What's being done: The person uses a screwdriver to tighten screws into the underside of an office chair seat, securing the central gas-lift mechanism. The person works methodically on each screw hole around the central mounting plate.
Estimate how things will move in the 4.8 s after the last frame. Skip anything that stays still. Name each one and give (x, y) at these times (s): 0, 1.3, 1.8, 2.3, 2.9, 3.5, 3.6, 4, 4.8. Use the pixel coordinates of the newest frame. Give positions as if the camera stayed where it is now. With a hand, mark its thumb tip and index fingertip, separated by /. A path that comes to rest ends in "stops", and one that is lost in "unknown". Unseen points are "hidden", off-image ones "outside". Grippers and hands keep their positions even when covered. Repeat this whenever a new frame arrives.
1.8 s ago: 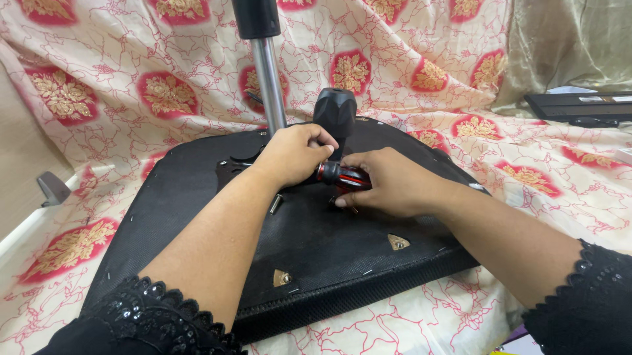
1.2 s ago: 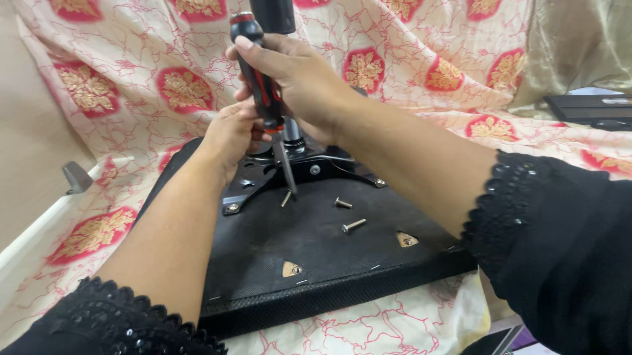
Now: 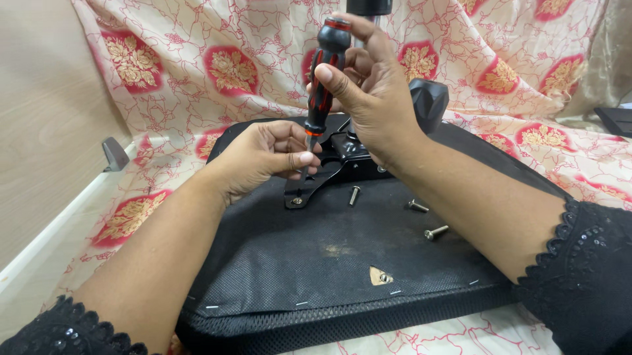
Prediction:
left hand: (310, 157)/(313, 150) (324, 162)/(314, 154) (326, 166)/(310, 153) (326, 175)/(309, 157) (319, 163)/(324, 158) (321, 173)/(324, 160) (321, 173)/(322, 161) (321, 175)/(321, 161) (327, 181)/(308, 176)
right hand: (321, 72)/(332, 28) (315, 103)/(351, 26) (317, 98)/(349, 18) (321, 93)/(348, 25) (319, 95)/(347, 24) (317, 98)/(342, 28) (319, 96)/(340, 24) (321, 91)/(338, 15) (327, 79)/(348, 23)

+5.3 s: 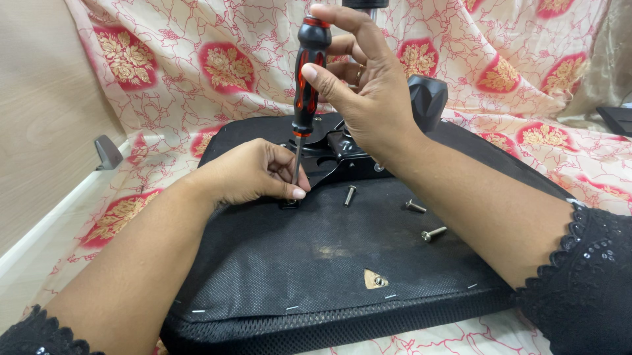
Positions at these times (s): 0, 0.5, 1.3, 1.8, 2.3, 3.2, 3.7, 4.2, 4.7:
red and black screwdriver: (304, 111) (294, 110) (296, 110) (287, 108) (283, 108) (280, 110) (278, 105) (291, 104) (285, 105)
left hand: (302, 199)/(303, 192) (309, 156)/(316, 150) (302, 123)/(313, 125) (310, 128)/(291, 123) (316, 130)/(284, 102) (291, 76)/(264, 11) (313, 31)/(302, 15) (289, 42)/(324, 20) (315, 10)/(277, 4)
right hand: (304, 77)/(320, 19) (297, 76)/(303, 13) (285, 90)/(313, 22) (293, 81)/(298, 14) (288, 94)/(282, 72) (293, 96)/(271, 93) (280, 128)/(278, 107) (290, 129)/(277, 105) (273, 143)/(284, 113)

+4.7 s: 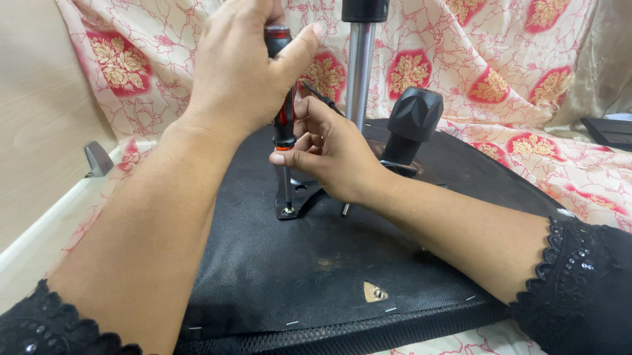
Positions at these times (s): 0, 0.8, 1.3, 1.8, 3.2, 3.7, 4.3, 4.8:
left hand: (316, 29)/(277, 22) (295, 58)/(258, 33) (284, 55)/(309, 26) (328, 42)/(319, 28) (299, 58)/(261, 53) (284, 51)/(304, 15) (288, 48)/(319, 13) (302, 51)/(259, 24)
right hand: (272, 158)/(282, 128) (279, 164)/(272, 138) (283, 161)/(273, 137) (284, 162)/(273, 134) (285, 170)/(270, 146) (285, 169)/(269, 144) (286, 170)/(271, 146) (284, 174)/(266, 151)

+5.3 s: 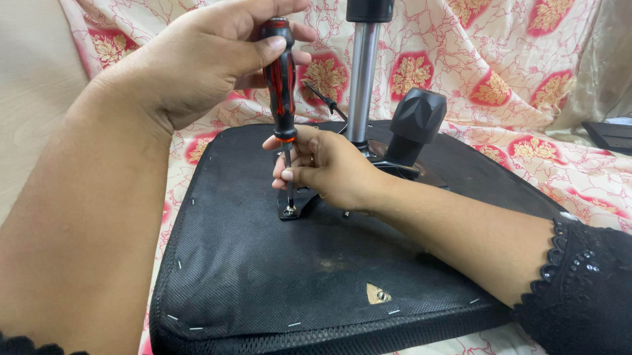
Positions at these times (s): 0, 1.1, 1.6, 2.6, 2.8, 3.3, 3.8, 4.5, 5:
left hand: (281, 42)/(310, 10) (308, 53)/(318, 15) (317, 65)/(287, 27) (291, 66)/(308, 35) (304, 77)/(305, 44) (310, 37)/(271, 37) (294, 44)/(285, 37) (322, 29)/(314, 1) (290, 34)/(310, 31)
right hand: (286, 173)/(267, 149) (283, 182)/(265, 166) (285, 183)/(266, 165) (286, 186)/(273, 173) (286, 188)/(273, 175) (286, 187)/(272, 175) (282, 180)/(278, 154) (315, 147)/(310, 135) (363, 78)/(405, 47)

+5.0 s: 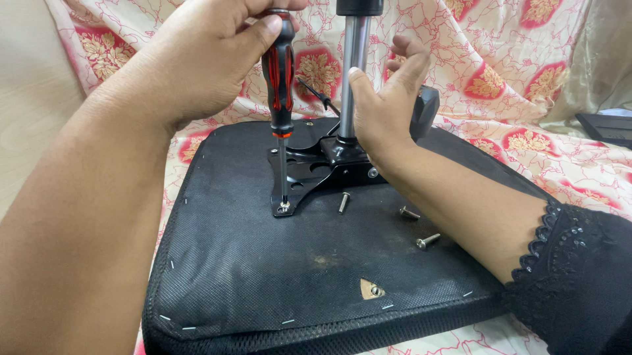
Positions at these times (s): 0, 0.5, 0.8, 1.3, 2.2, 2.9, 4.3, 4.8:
red and black screwdriver: (280, 108) (267, 108) (275, 110) (274, 110) (267, 113) (280, 107) (281, 108) (274, 112)
left hand: (276, 26)/(297, 24) (294, 3)/(288, 11) outside/(295, 12) (313, 11)/(287, 23) outside/(275, 7) (297, 59)/(274, 33) (288, 21)/(304, 0) (312, 36)/(270, 18)
right hand: (354, 73)/(396, 40) (330, 107)/(342, 91) stops

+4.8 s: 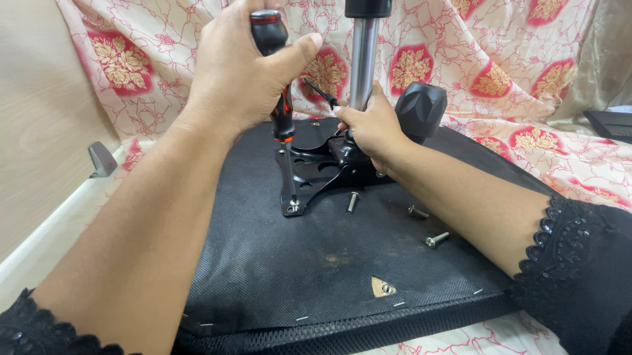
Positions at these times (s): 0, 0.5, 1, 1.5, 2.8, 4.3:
red and black screwdriver: (281, 112) (285, 109) (275, 112) (267, 111) (283, 107) (283, 105)
left hand: (318, 37)/(278, 21) (296, 43)/(290, 12) (310, 25)/(295, 10) (269, 76)/(272, 9) (296, 59)/(274, 19) (296, 17)/(285, 28)

